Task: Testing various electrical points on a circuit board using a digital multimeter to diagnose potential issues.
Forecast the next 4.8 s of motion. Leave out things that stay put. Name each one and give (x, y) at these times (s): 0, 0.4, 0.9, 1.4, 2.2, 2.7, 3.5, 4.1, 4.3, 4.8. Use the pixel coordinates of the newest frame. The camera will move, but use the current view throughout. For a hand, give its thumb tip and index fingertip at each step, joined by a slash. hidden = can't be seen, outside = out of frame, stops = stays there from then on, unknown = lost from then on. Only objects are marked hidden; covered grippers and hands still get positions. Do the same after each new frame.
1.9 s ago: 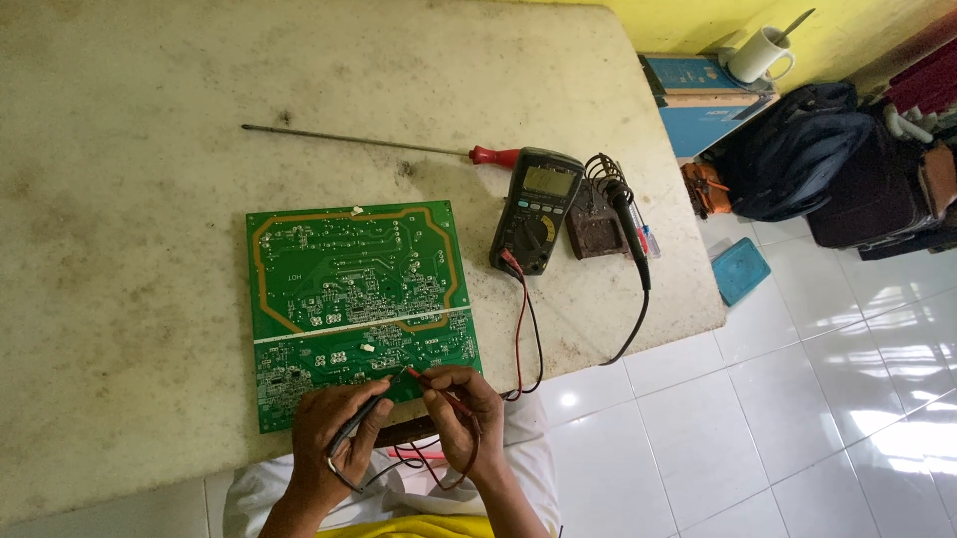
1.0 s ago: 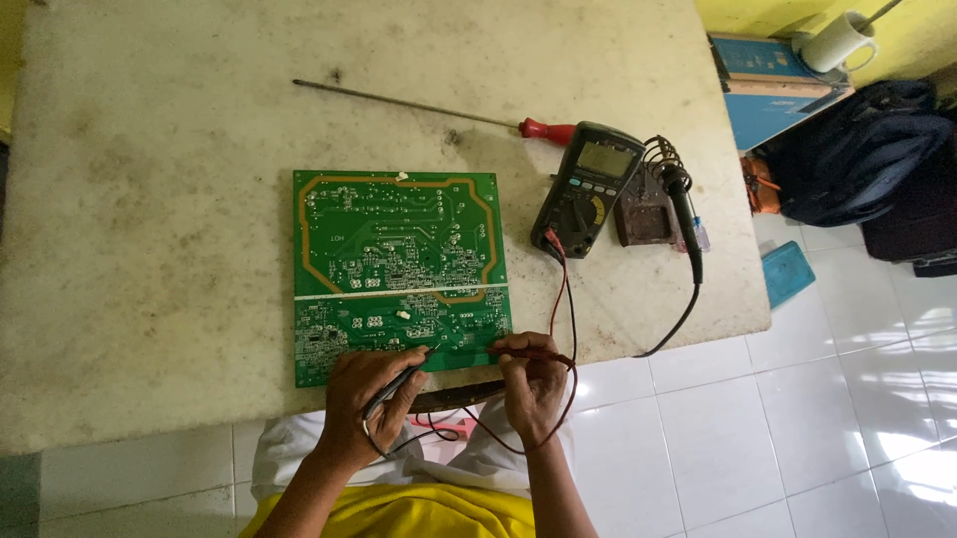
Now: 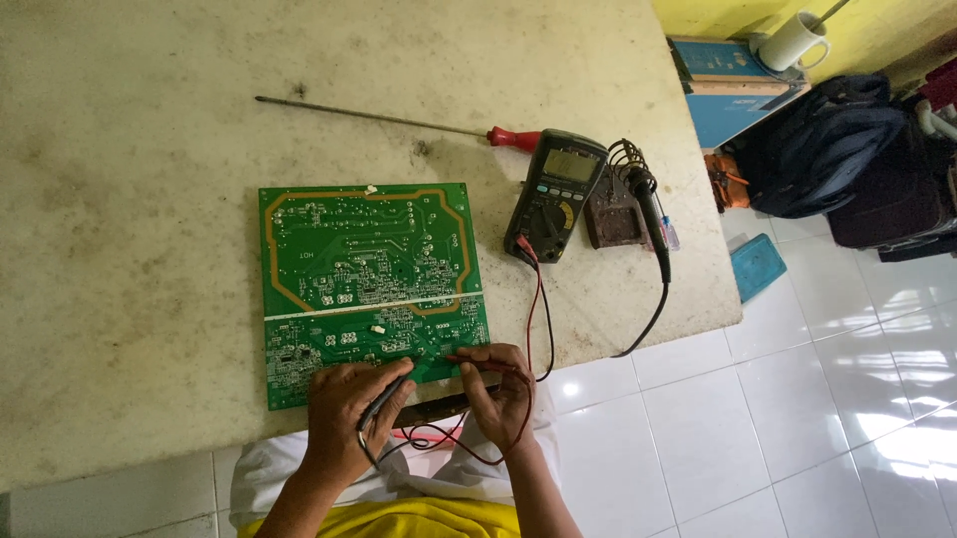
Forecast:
black multimeter probe: (383, 396) (381, 396) (260, 397) (219, 400) (211, 383) (206, 393) (230, 448) stops
left hand: (409, 389)/(410, 365) (407, 388)/(407, 366) (272, 396)/(272, 375) (245, 386)/(247, 378) (234, 368)/(224, 365) (236, 377)/(225, 376) (259, 432)/(251, 432) stops

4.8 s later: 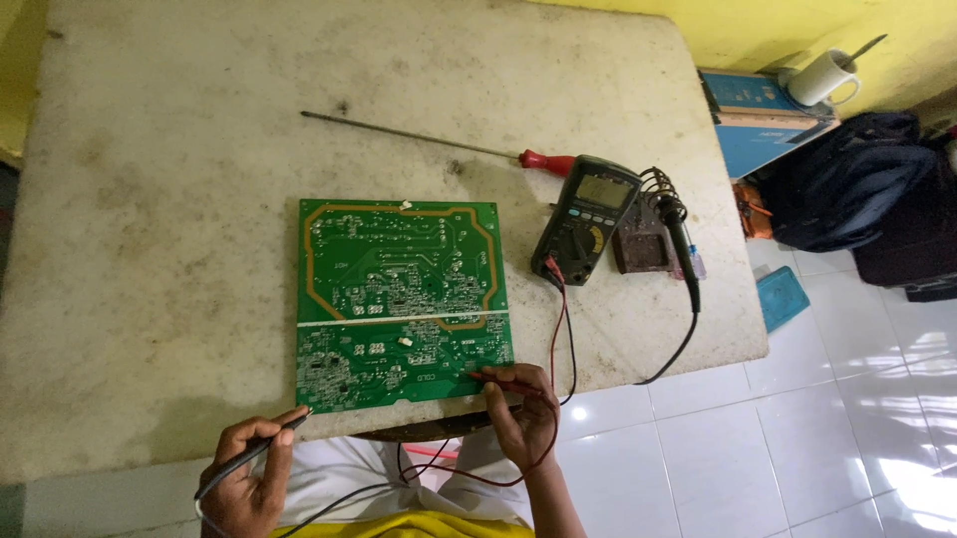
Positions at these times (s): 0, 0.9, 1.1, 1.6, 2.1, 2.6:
red multimeter probe: (513, 386) (518, 383) (516, 384) (507, 389) (517, 387) (573, 413)
right hand: (491, 384)/(500, 379) (493, 385)/(503, 380) (492, 385)/(502, 382) (491, 385)/(500, 383) (496, 388)/(506, 382) (549, 404)/(556, 403)

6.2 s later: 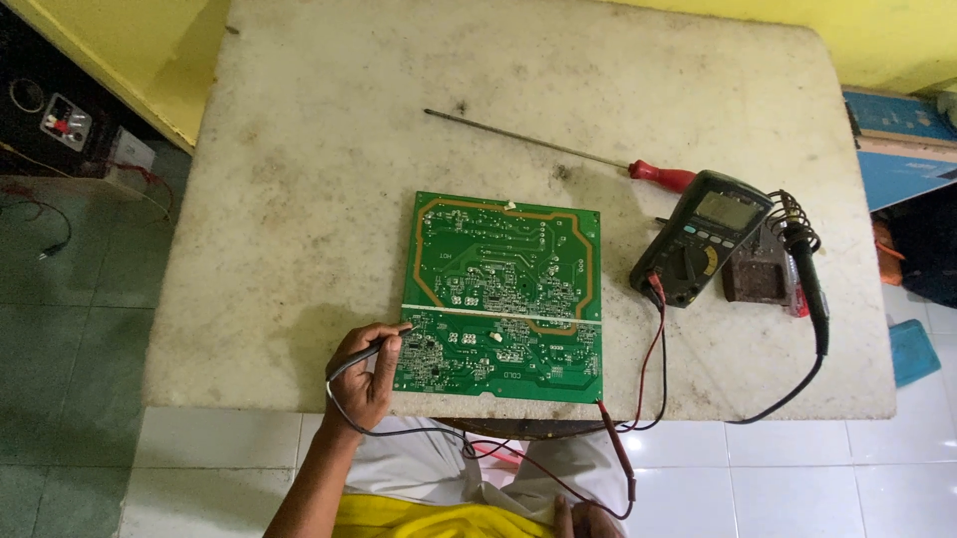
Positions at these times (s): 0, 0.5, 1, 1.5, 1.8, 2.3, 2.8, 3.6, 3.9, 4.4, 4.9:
left hand: (393, 342)/(399, 334) (398, 341)/(406, 329) (395, 340)/(401, 331) (395, 338)/(399, 333) (395, 341)/(398, 332) (396, 342)/(403, 332) (396, 341)/(400, 333) (395, 346)/(408, 342) (395, 344)/(404, 341) (395, 347)/(408, 341) (404, 352)/(410, 350)
right hand: (560, 497)/(574, 532) (567, 481)/(572, 508) stops

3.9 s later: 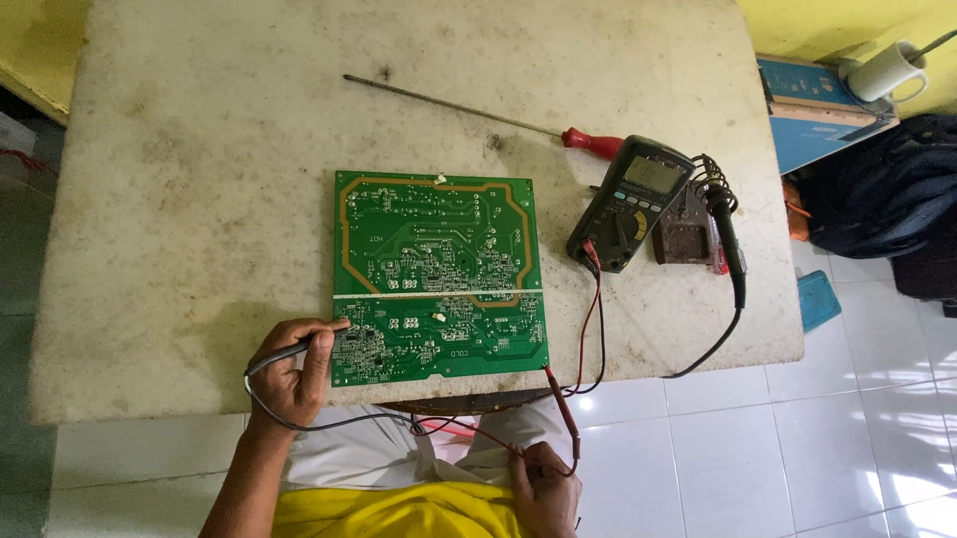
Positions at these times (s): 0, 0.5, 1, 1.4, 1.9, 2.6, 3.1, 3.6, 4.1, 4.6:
black multimeter probe: (292, 350) (291, 350) (304, 353) (311, 352) (310, 352) (302, 377) (302, 379) (305, 379) (308, 379) (313, 381)
left hand: (322, 334)/(334, 330) (322, 337)/(339, 329) (333, 342)/(341, 338) (339, 343)/(351, 336) (337, 342)/(349, 335) (328, 368)/(339, 360) (329, 368)/(342, 360) (334, 368)/(344, 363) (341, 370)/(348, 364) (342, 371)/(349, 362)

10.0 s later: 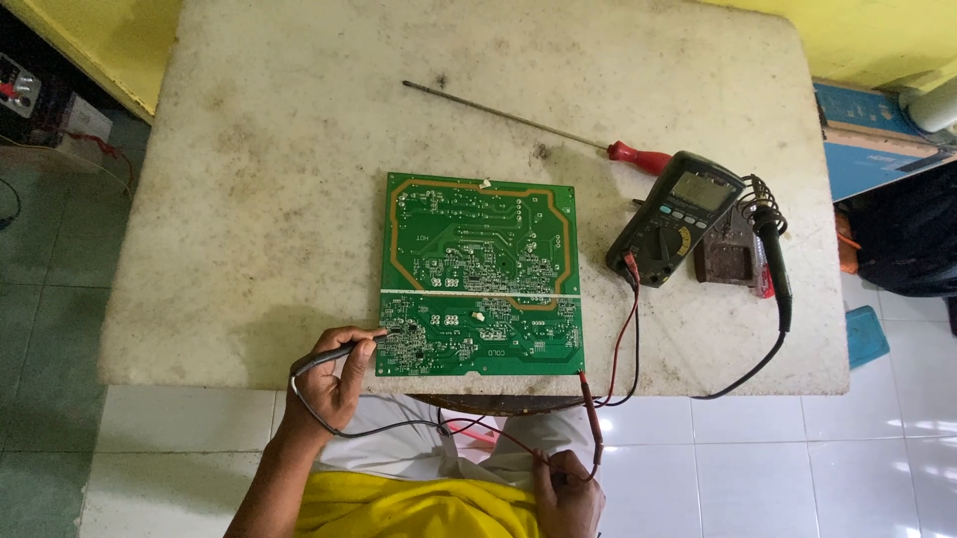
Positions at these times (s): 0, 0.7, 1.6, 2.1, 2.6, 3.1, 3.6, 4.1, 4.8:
black multimeter probe: (336, 353) (326, 335) (334, 318) stops
left hand: (364, 347)/(372, 340) (356, 330)/(359, 323) (370, 313)/(379, 321) (370, 313)/(377, 321) (366, 312)/(372, 321) stops
right hand: (540, 456)/(547, 476) (623, 443)/(625, 464) (583, 338)/(599, 313) stops

